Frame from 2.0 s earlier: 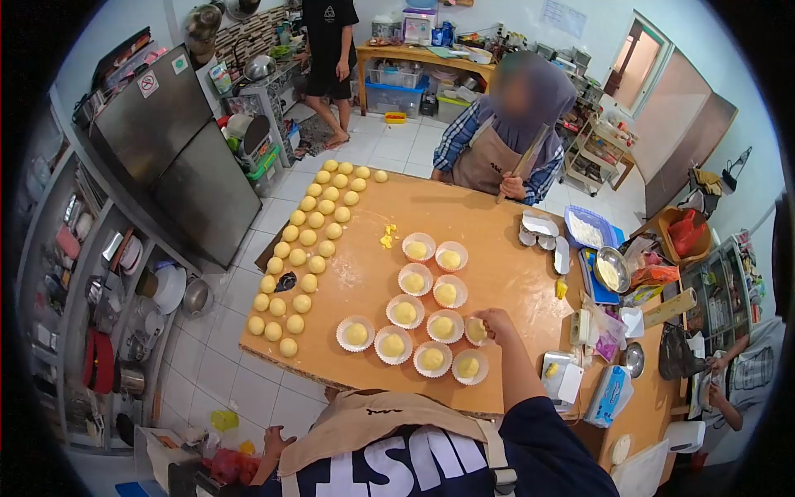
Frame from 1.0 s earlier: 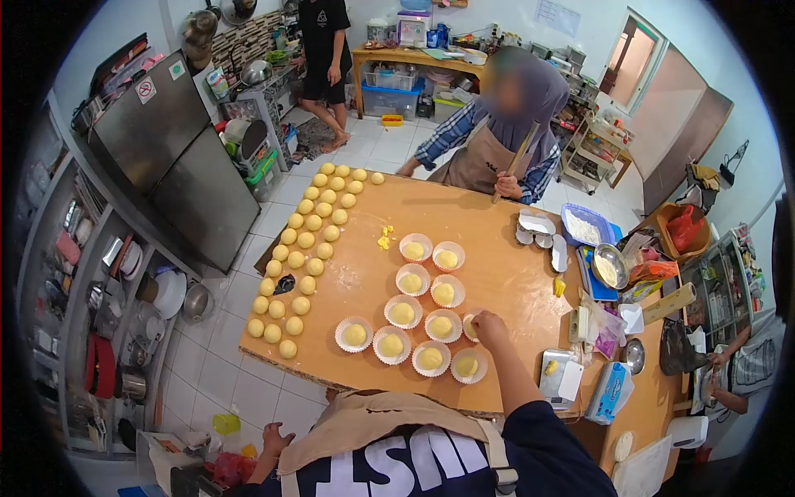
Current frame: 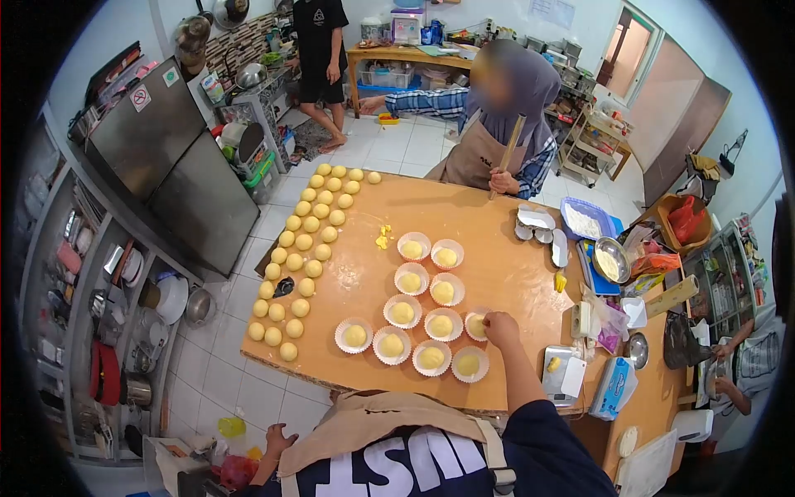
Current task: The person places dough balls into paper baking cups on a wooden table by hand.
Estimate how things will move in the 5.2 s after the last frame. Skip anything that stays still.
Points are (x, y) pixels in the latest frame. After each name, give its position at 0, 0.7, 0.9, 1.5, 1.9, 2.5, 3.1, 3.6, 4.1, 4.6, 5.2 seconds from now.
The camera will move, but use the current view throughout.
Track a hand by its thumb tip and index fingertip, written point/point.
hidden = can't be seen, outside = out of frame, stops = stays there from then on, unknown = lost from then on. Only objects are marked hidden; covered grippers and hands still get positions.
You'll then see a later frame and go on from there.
right hand: (489, 326)/(486, 323) (483, 318)/(482, 314) (476, 327)/(472, 326) (489, 322)/(482, 322) (486, 319)/(479, 316) (487, 312)/(494, 306) (492, 313)/(495, 308) (477, 320)/(472, 313) (483, 316)/(480, 315) (485, 315)/(479, 315) (490, 330)/(483, 329)

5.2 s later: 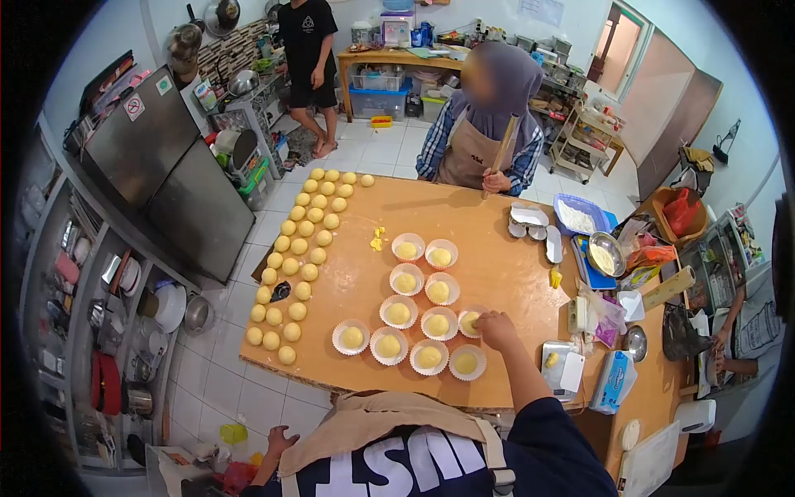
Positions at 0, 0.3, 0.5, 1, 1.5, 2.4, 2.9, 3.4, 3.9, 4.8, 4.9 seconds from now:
left hand: (300, 437)/(287, 426) (299, 438)/(287, 428) (300, 438)/(287, 428) (298, 437)/(285, 428) (300, 438)/(288, 429) (287, 435)/(277, 423) (256, 450)/(247, 441) (263, 436)/(257, 427) (272, 444)/(263, 439) (313, 453)/(302, 449) (319, 444)/(307, 439)
right hand: (486, 327)/(479, 327) (488, 327)/(482, 327) (489, 327)/(482, 323) (485, 322)/(478, 319) (490, 325)/(483, 322) (480, 353)/(476, 347) (392, 381)/(388, 377) (386, 402)/(384, 398) (466, 345)/(469, 341) (462, 338)/(465, 336) (465, 337)/(470, 334)

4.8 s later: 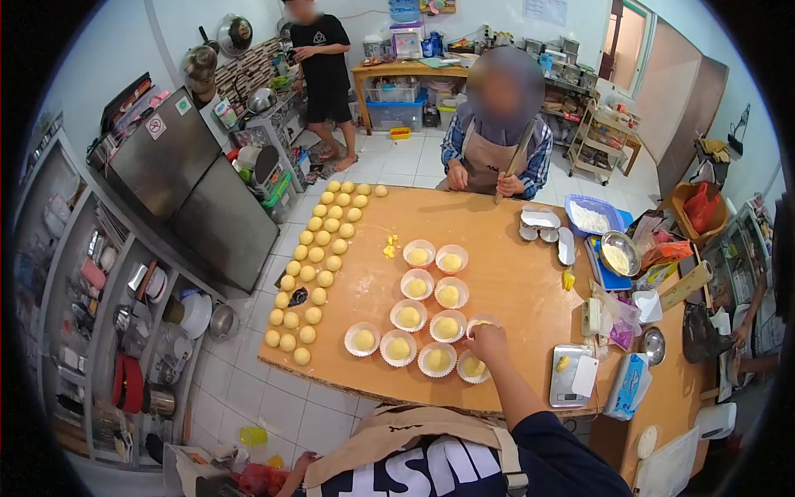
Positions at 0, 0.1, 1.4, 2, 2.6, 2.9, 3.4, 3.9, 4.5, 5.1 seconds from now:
left hand: (325, 453)/(315, 449) (331, 445)/(321, 439) (268, 433)/(263, 428) (287, 434)/(280, 429) (339, 426)/(330, 418) (336, 431)/(326, 424) (335, 448)/(326, 442) (292, 459)/(285, 457) (277, 445)/(272, 439) (303, 440)/(295, 437)
right hand: (470, 341)/(474, 339) (472, 340)/(478, 337) (498, 343)/(507, 334) (493, 344)/(493, 330) (557, 370)/(570, 353) (563, 365)/(567, 354) (542, 331)/(534, 325) (320, 353)/(321, 374) (331, 338)/(330, 363) (479, 326)/(487, 318)

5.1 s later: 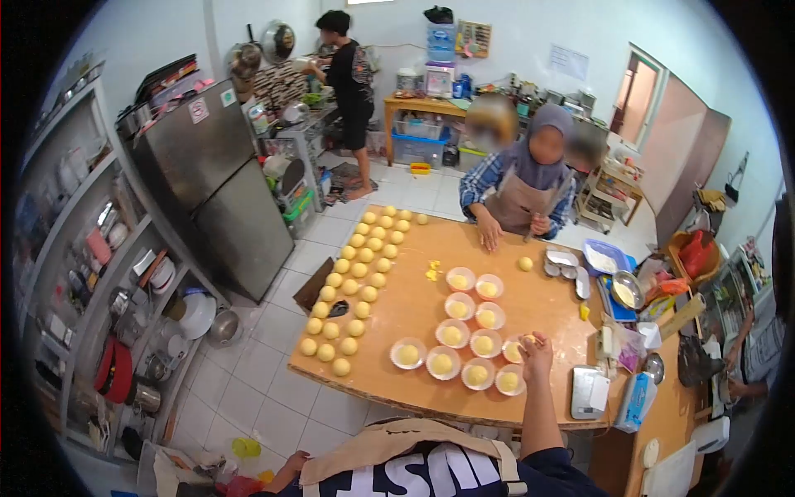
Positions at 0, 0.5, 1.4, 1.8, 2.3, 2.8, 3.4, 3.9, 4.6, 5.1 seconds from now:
left hand: (320, 456)/(309, 452) (385, 440)/(374, 433) (358, 464)/(344, 459) (314, 459)/(303, 455) (294, 438)/(287, 430) (297, 441)/(292, 434) (369, 434)/(363, 427) (366, 455)/(356, 451) (382, 444)/(373, 439) (373, 460)/(362, 456)
right hand: (525, 341)/(530, 335) (583, 386)/(584, 382) (575, 363)/(583, 355) (515, 359)/(522, 349) (515, 401)/(526, 395) (515, 398)/(527, 395) (535, 398)/(536, 397) (532, 388)/(530, 392) (532, 380)/(529, 390) (532, 381)/(530, 390)

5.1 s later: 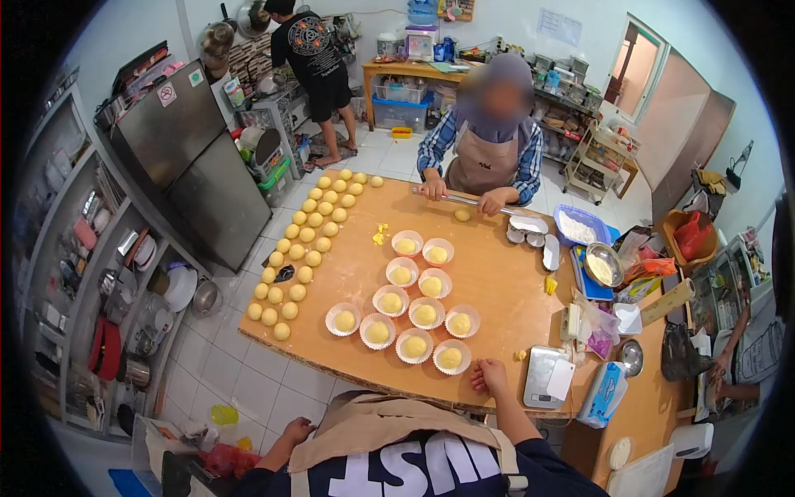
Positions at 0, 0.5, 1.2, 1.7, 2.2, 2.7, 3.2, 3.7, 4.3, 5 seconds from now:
white paper baking cup: (378, 331) (378, 331) (374, 348) (376, 349) (376, 350) (376, 351) (370, 357) (376, 353) (377, 349) (377, 338)
dough ball: (378, 332) (378, 332) (378, 332) (374, 349) (379, 344) (384, 340) (380, 346) (375, 351) (375, 345) (376, 338)
left hand: (316, 427)/(308, 422) (338, 369)/(332, 351) (371, 367)/(362, 362) (364, 356)/(357, 351) (361, 360)/(363, 332) (360, 359)/(365, 330) (361, 359)/(367, 330) (360, 360)/(363, 331) (355, 362)/(360, 339) (349, 362)/(361, 340)
right hand: (479, 358)/(476, 369) (479, 358)/(476, 369) (480, 358)/(477, 366) (387, 355)/(380, 344) (370, 353)/(367, 340) (375, 344)/(382, 333) (369, 355)/(364, 340) (374, 335)/(374, 338) (369, 337)/(372, 340) (382, 345)/(381, 336)

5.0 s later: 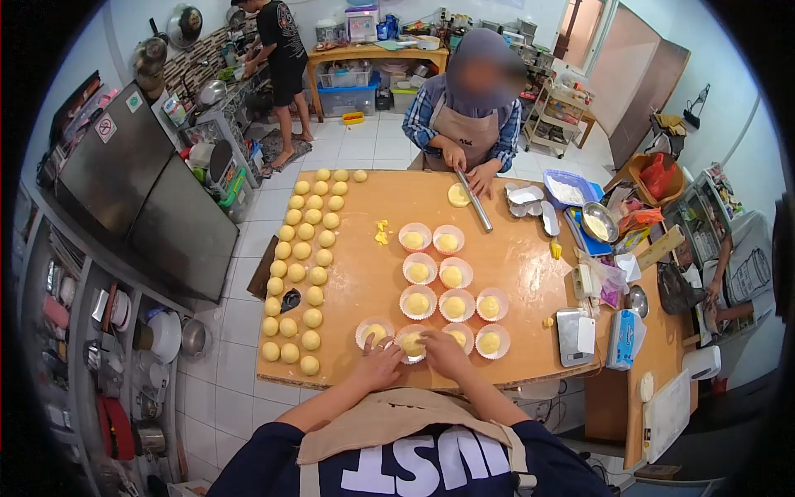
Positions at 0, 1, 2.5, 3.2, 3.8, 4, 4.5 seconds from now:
dough ball: (489, 343) (489, 343) (489, 343) hidden hidden hidden (504, 331)
left hand: (396, 377)/(403, 351) (423, 378)/(431, 359) (419, 380)/(427, 364) (419, 370)/(420, 353) (447, 365)/(449, 352) (462, 373)/(471, 359) (464, 371)/(467, 356)
right hand: (428, 351)/(423, 342) (456, 349)/(453, 335) (439, 345)/(440, 348) (472, 323)/(471, 325) (487, 348)/(485, 336) (484, 350)/(482, 340) (509, 334)/(507, 324)

